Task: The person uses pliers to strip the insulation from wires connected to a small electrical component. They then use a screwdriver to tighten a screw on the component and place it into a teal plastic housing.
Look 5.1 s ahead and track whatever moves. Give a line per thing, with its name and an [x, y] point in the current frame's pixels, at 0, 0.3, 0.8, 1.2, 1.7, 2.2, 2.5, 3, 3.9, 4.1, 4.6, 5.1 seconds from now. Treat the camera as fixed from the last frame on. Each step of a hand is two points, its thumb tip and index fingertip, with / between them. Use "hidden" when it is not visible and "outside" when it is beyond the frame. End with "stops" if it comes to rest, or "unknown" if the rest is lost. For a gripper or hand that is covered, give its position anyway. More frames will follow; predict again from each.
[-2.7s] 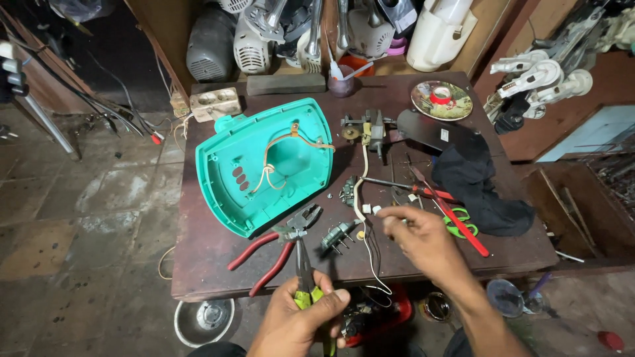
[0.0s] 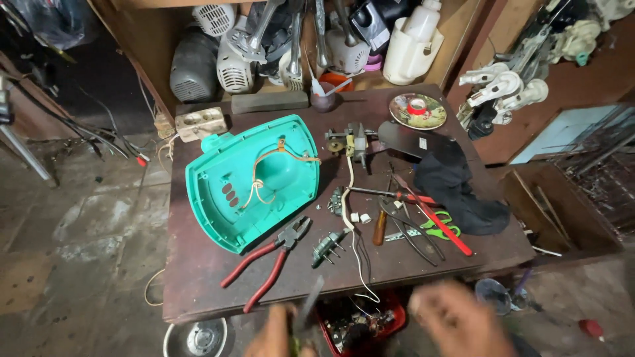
green-handled long-nose pliers: [300, 322] [300, 283] [301, 226] [275, 241] stops
dark push-button switch assembly: [327, 245] [327, 245] [327, 245] [333, 239] [332, 250] [344, 256] [346, 257] [340, 258] [355, 279] [356, 278] [357, 284] [309, 245]
white button cap: [365, 218] [365, 218] [365, 218] [364, 220] [381, 244] [368, 254] [369, 255] [359, 259] [363, 287] [363, 287] [359, 290] [319, 244]
left hand: [313, 335]/[305, 317] [285, 272]/[288, 248] [288, 254]/[290, 220] [311, 271]/[324, 229] [343, 264]/[330, 235] [355, 284]/[343, 244] [360, 283]/[347, 245] [354, 275]/[341, 237] [357, 283]/[355, 249] [361, 281]/[357, 246] [363, 289]/[358, 257] [316, 246]/[316, 230]
right hand: [420, 303]/[412, 302] [381, 228]/[377, 218] [372, 220]/[367, 211] [361, 228]/[360, 216] [382, 251]/[376, 228] [371, 262]/[367, 248] [371, 262]/[368, 250] [369, 266]/[359, 252] [372, 290]/[365, 262] [367, 289]/[363, 267] [355, 285]/[362, 279] [387, 219]/[375, 203]

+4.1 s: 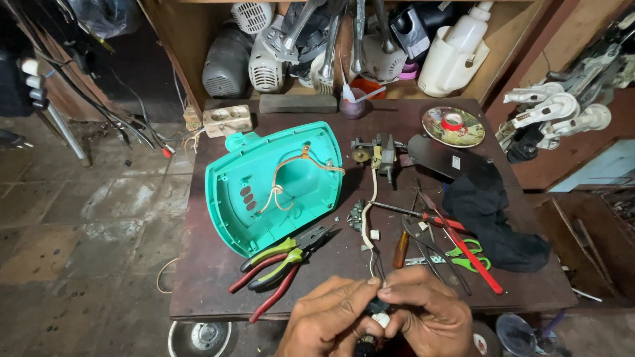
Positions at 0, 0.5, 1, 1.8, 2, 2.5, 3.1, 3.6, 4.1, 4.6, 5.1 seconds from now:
dark push-button switch assembly: [374, 308] [376, 315] [326, 260] [353, 280] [354, 282] [350, 281] [357, 302] [358, 309] [348, 284] stops
white button cap: [381, 319] [377, 323] [337, 261] [360, 265] [363, 269] [362, 275] [371, 303] [372, 315] [364, 283] [358, 273] [357, 269]
white button cap: [375, 235] [375, 235] [375, 235] [385, 271] [380, 276] [372, 287] [375, 316] [367, 323] [362, 295] [360, 286] [361, 282]
white button cap: [423, 226] [423, 226] [423, 226] [423, 226] [423, 226] [423, 226] [423, 226] [423, 226] [423, 226] [416, 238] [409, 253]
left hand: [380, 315]/[381, 276] [382, 324]/[381, 288] [334, 264]/[335, 245] [352, 286]/[347, 252] [356, 291]/[350, 256] [356, 299]/[348, 262] [367, 323]/[370, 284] [352, 329]/[367, 290] [357, 301]/[348, 268] [351, 293]/[344, 270] [357, 292]/[356, 274]
right hand: [385, 320]/[383, 295] [372, 315]/[381, 310] [412, 242]/[401, 224] [389, 283]/[386, 269] [386, 286]/[383, 277] [375, 297]/[376, 288] [381, 316]/[367, 281] [374, 312]/[363, 291] [431, 248]/[422, 250] [443, 236]/[416, 227] [414, 268]/[413, 235]

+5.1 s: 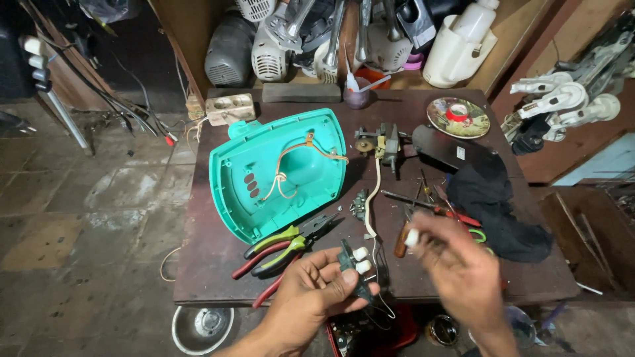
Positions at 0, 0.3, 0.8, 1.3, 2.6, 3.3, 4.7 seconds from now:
dark push-button switch assembly: [353, 270] [358, 271] [356, 271] [359, 288] [367, 277] [368, 282] [363, 286]
white button cap: [360, 254] [367, 256] [366, 258] [377, 287] [382, 269] [385, 277] [370, 267]
white button cap: [363, 267] [370, 269] [368, 270] [377, 298] [385, 282] [387, 289] [378, 278]
white button cap: [412, 238] [386, 279] [379, 281] [377, 307] [387, 294] [388, 301] [385, 289]
left hand: [360, 276]/[359, 259] [363, 278]/[363, 256] [361, 279]/[359, 261] [371, 305]/[373, 278] [377, 293]/[375, 266] [373, 295]/[371, 269] [375, 304]/[371, 251]
right hand: [417, 253]/[417, 220] [384, 294]/[387, 276] [395, 283]/[381, 266] [382, 298]/[373, 287] [394, 262]/[371, 266] [387, 305]/[386, 265] [379, 314]/[389, 272]

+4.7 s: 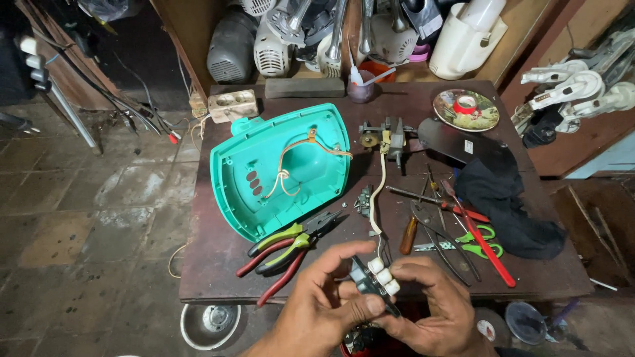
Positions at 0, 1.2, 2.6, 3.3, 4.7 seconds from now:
dark push-button switch assembly: [369, 285] [361, 263] [260, 179] stops
white button cap: [376, 266] [361, 242] [250, 176] stops
white button cap: [384, 277] [352, 248] [250, 183] [251, 183] [255, 186]
white button cap: [392, 288] [342, 256] [250, 188] [252, 189] [257, 193]
left hand: [382, 303]/[377, 248] [371, 293]/[347, 250] [244, 236]/[234, 193] [241, 224]/[236, 184] [244, 222]/[238, 184]
right hand: [386, 313]/[396, 270] [383, 272]/[383, 230] [253, 194]/[271, 177] [254, 198]/[267, 176] [261, 194]/[270, 177]

